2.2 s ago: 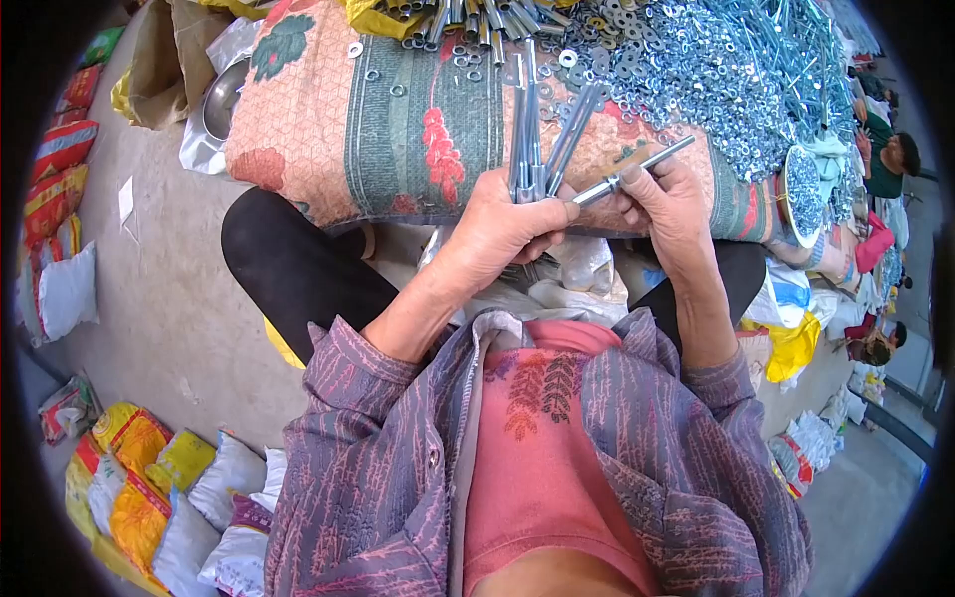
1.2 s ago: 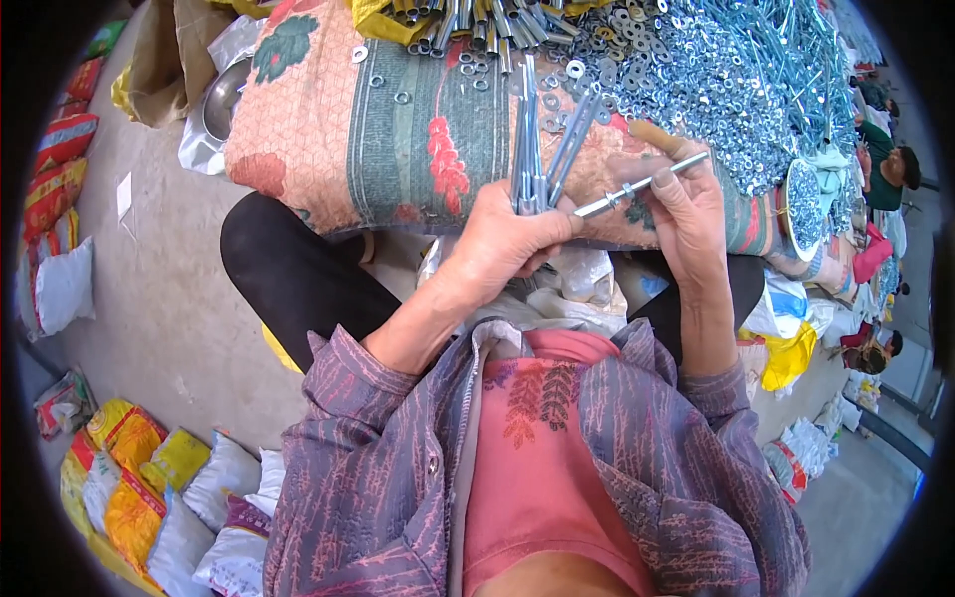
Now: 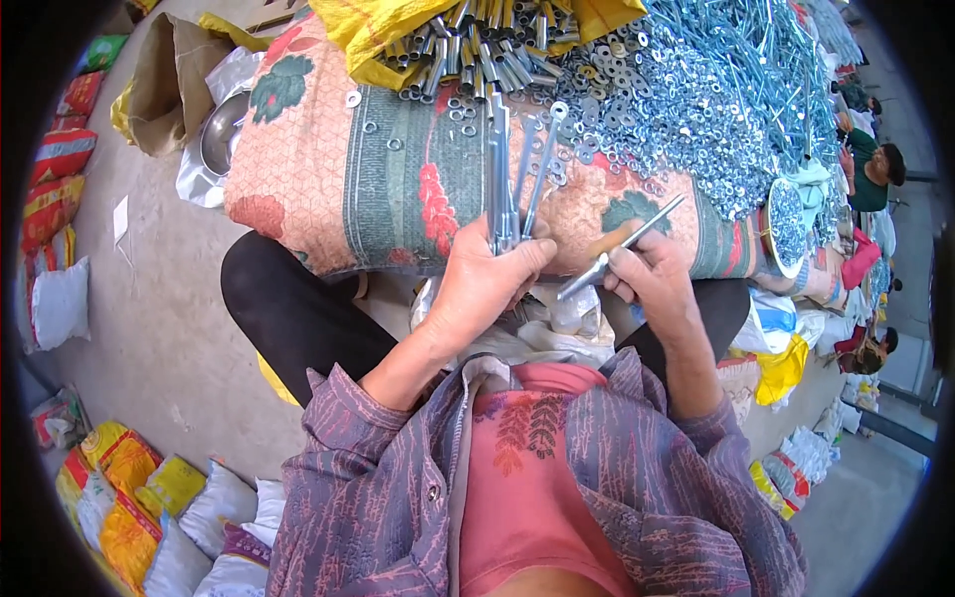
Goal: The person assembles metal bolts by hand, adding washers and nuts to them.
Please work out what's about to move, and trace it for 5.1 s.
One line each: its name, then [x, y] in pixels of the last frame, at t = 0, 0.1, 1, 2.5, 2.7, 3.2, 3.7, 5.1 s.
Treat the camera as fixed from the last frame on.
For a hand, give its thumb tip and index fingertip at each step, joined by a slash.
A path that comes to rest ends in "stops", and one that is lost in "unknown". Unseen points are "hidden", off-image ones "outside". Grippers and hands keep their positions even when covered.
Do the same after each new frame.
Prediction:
bunch of long metal bolts: [507, 194] [501, 190] [499, 193] [534, 221] [522, 211] [517, 208] [524, 211] [511, 192]
long bolt with metal sleeve: [621, 248] [593, 257] hidden hidden hidden hidden hidden hidden
long bolt with metal sleeve: [539, 187] [536, 185] [560, 197] [600, 257] [600, 238] [591, 231] [593, 234] [615, 220]
left hand: [548, 248]/[538, 247] [547, 239]/[534, 238] [542, 244]/[541, 249] [569, 283]/[564, 282] [566, 270]/[559, 271] [559, 262]/[554, 262] [559, 268]/[554, 273] [552, 250]/[549, 255]
right hand: [614, 246]/[607, 239] [611, 247]/[597, 227] [626, 170]/[618, 160] [662, 221]/[658, 205] [678, 192]/[685, 163] [665, 151]/[669, 147] [659, 178]/[664, 174] [630, 215]/[619, 178]

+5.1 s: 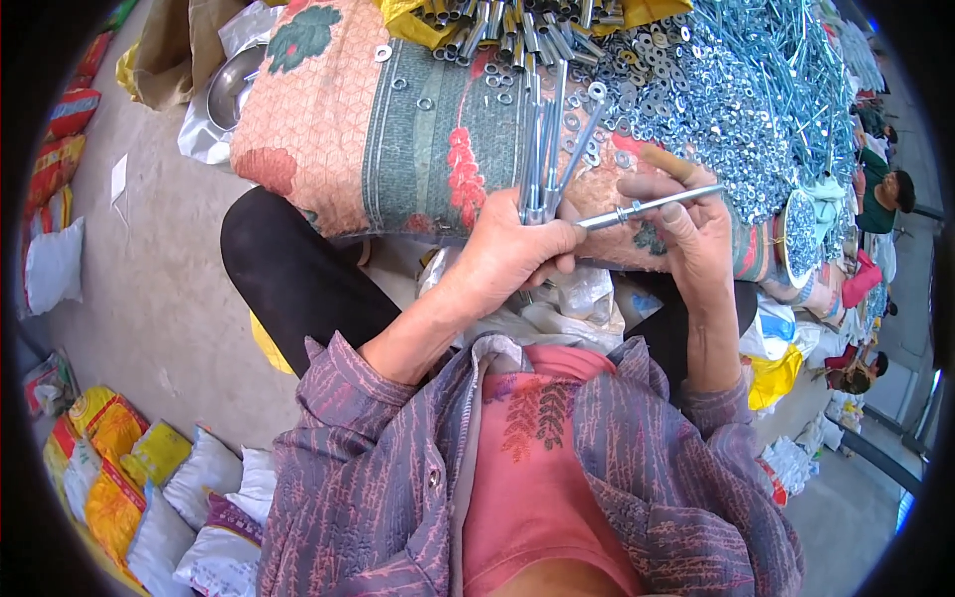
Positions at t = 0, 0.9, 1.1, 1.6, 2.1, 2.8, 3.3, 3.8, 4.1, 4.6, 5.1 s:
long bolt with metal sleeve: hidden hidden hidden hidden [585, 166] [597, 177] [615, 206] [614, 203] [616, 201] [615, 215] [663, 199]
left hand: [579, 231]/[574, 236] [578, 236]/[573, 239] [581, 235]/[575, 239] [579, 220]/[568, 220] [571, 221]/[569, 214] [565, 211]/[560, 223] [574, 228]/[566, 239] [578, 231]/[569, 238] [578, 230]/[572, 234] [578, 241]/[573, 250] [581, 224]/[581, 231]
right hand: [661, 204]/[650, 166] [631, 211]/[625, 196] [628, 206]/[622, 199] [632, 221]/[628, 215] [626, 161]/[632, 150] [618, 141]/[619, 134] [672, 172]/[659, 165] [699, 163]/[701, 148] [697, 163]/[703, 161] [665, 186]/[654, 174] [667, 196]/[657, 180]

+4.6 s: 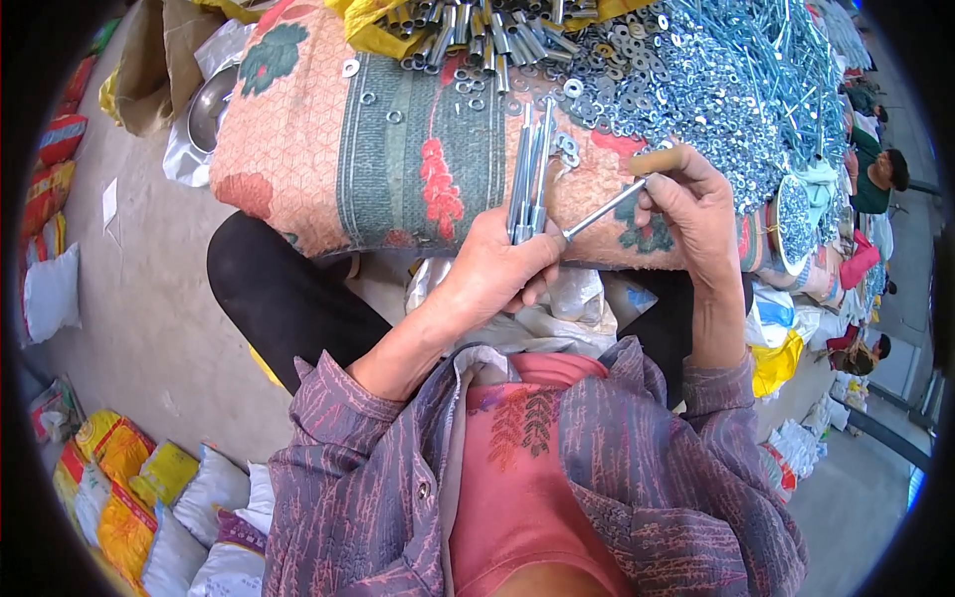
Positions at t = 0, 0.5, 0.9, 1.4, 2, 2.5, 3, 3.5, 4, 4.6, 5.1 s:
bunch of long metal bolts: [528, 188] [510, 175] [514, 173] [520, 177] [539, 193] [542, 193] [534, 188] [534, 191] [551, 199] [581, 236] [568, 217]
long bolt with metal sleeve: [597, 216] [644, 197] [623, 195] [627, 204] [615, 201] hidden hidden hidden hidden hidden hidden
long bolt with metal sleeve: hidden hidden hidden hidden hidden hidden [568, 181] [579, 187] [588, 202] [612, 237] [614, 223]
left hand: [559, 246]/[555, 255] [561, 229]/[562, 236] [555, 227]/[553, 238] [560, 234]/[557, 244] [553, 240]/[548, 234] [561, 248]/[561, 233] [555, 239]/[564, 228] [560, 236]/[568, 225] [570, 247]/[570, 234] [571, 281]/[587, 247] [584, 270]/[586, 251]
right hand: [647, 183]/[635, 171] [648, 195]/[638, 178] [634, 179]/[615, 170] [662, 187]/[624, 172] [591, 211]/[583, 209] [671, 188]/[667, 170] [684, 164]/[679, 155] [681, 176]/[680, 167] [686, 186]/[690, 181] [676, 198]/[661, 193] [669, 165]/[676, 159]

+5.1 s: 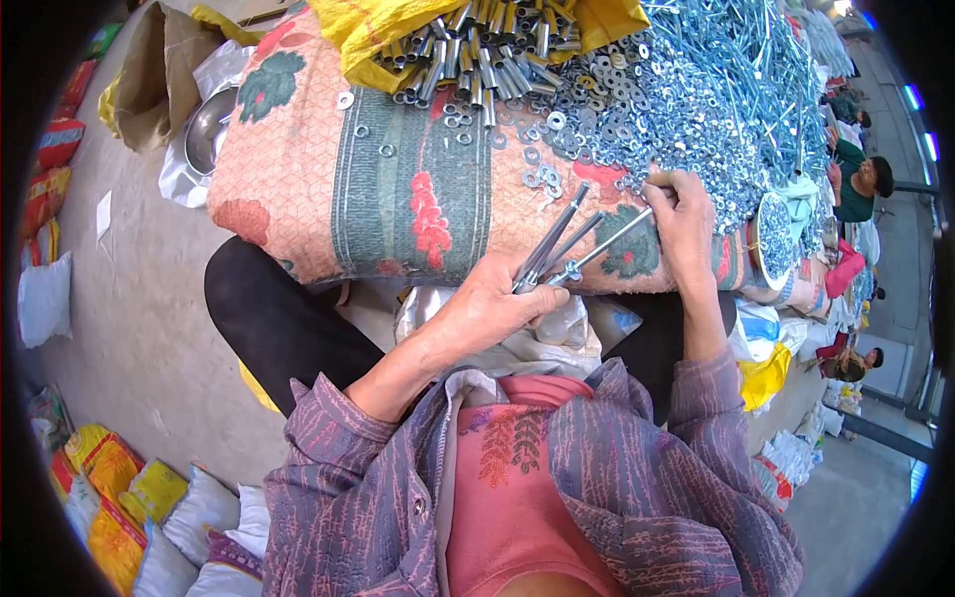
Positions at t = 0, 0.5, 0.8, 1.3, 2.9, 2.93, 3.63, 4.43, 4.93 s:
bunch of long metal bolts: [552, 245] [553, 247] [548, 244] [540, 227] [527, 213] [533, 219] [531, 211] [528, 209] [513, 200]
long bolt with metal sleeve: [597, 249] [593, 253] [593, 262] [630, 252] [615, 246] [621, 248] [617, 240] [625, 254] [580, 268]
left hand: [568, 296]/[570, 277] [569, 293]/[565, 291] [569, 302]/[576, 295] [568, 287]/[571, 283] [553, 266]/[545, 270] [556, 271]/[548, 274] [554, 270]/[549, 275] [554, 268]/[546, 277] [552, 255]/[539, 249]
right hand: [652, 190]/[658, 184] [654, 205]/[650, 190] [653, 223]/[657, 210] [637, 250]/[632, 236] [656, 228]/[617, 208] [662, 225]/[619, 204] [675, 203]/[619, 191] [605, 258]/[593, 244] [595, 253]/[588, 239]

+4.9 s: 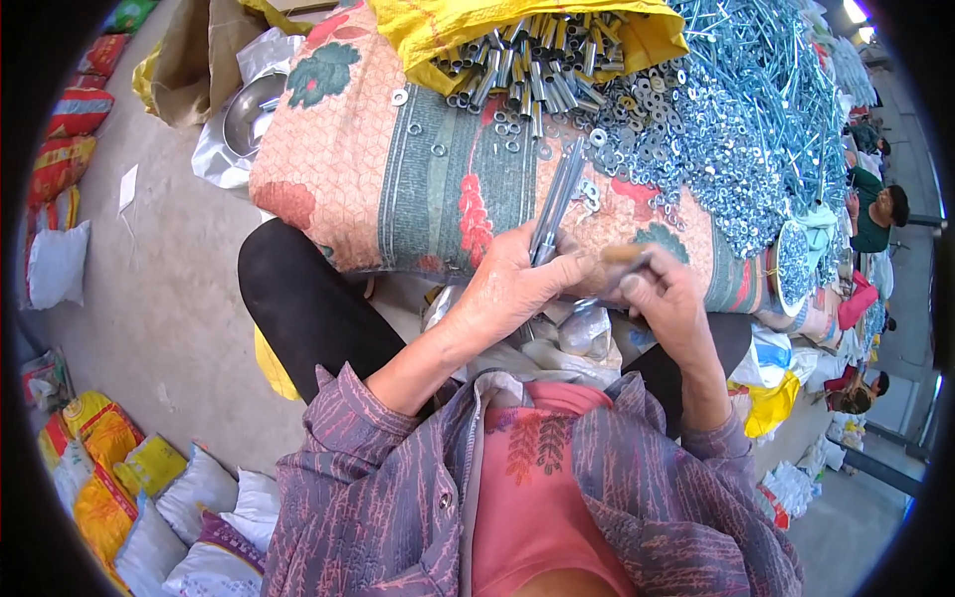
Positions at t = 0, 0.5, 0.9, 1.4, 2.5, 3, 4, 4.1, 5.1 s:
bunch of long metal bolts: [555, 209] [542, 211] [548, 213] [541, 207] [580, 249] [589, 264] [585, 267] [585, 266] [577, 247]
long bolt with metal sleeve: hidden [564, 201] [574, 199] [580, 197] [621, 254] [621, 260] [625, 285] [625, 282] [621, 254]
left hand: [589, 264]/[576, 259] [570, 239]/[573, 236] [563, 241]/[580, 233] [565, 237]/[572, 232] [588, 282]/[591, 279] [582, 286]/[586, 270] [598, 308]/[607, 310] [598, 305]/[607, 307] [589, 286]/[595, 288]
right hand: [627, 267]/[620, 253] [654, 225]/[643, 195] [642, 206]/[639, 196] [641, 207]/[634, 192] [677, 209]/[667, 207] [673, 229]/[664, 225] [670, 260]/[678, 239] [676, 258]/[685, 235] [681, 221]/[681, 217]

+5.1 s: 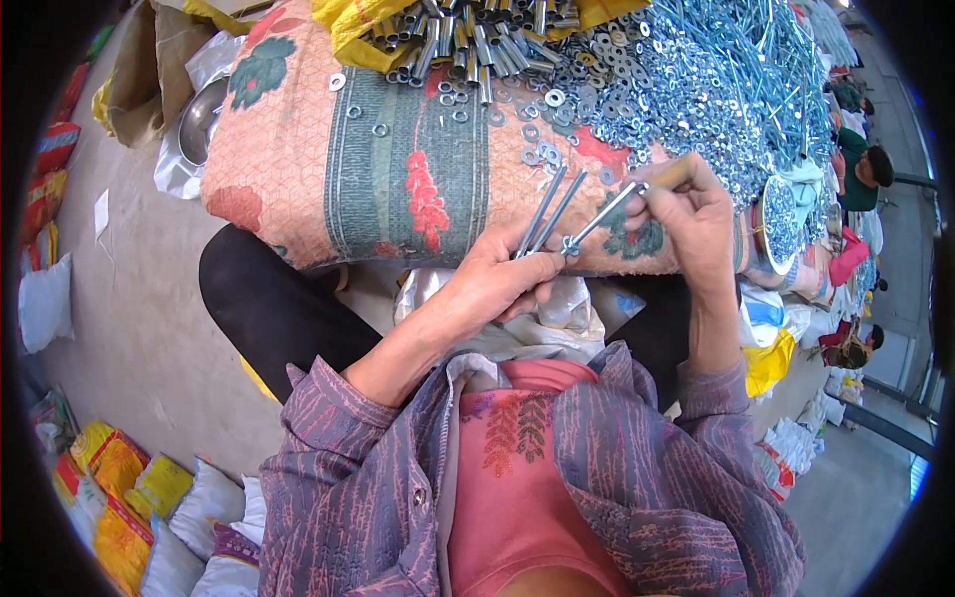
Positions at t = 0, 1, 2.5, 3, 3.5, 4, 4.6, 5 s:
bunch of long metal bolts: [546, 216] [529, 191] [536, 202] [542, 200] [506, 193] [531, 189] [531, 192] [551, 213]
long bolt with metal sleeve: [595, 221] [627, 212] [615, 215] [622, 213] [568, 278] hidden hidden hidden
left hand: [561, 258]/[569, 259] [562, 241]/[561, 245] [553, 246]/[551, 247] [552, 244]/[549, 245] [542, 231]/[556, 210] [541, 222]/[556, 203] [537, 225]/[544, 226] [543, 247]/[546, 242]
right hand: [659, 182]/[659, 178] [614, 221]/[609, 197] [650, 177]/[623, 150] [601, 224]/[587, 199] [588, 273]/[581, 246] [646, 175]/[651, 165] [623, 182]/[619, 168] [641, 189]/[631, 177]

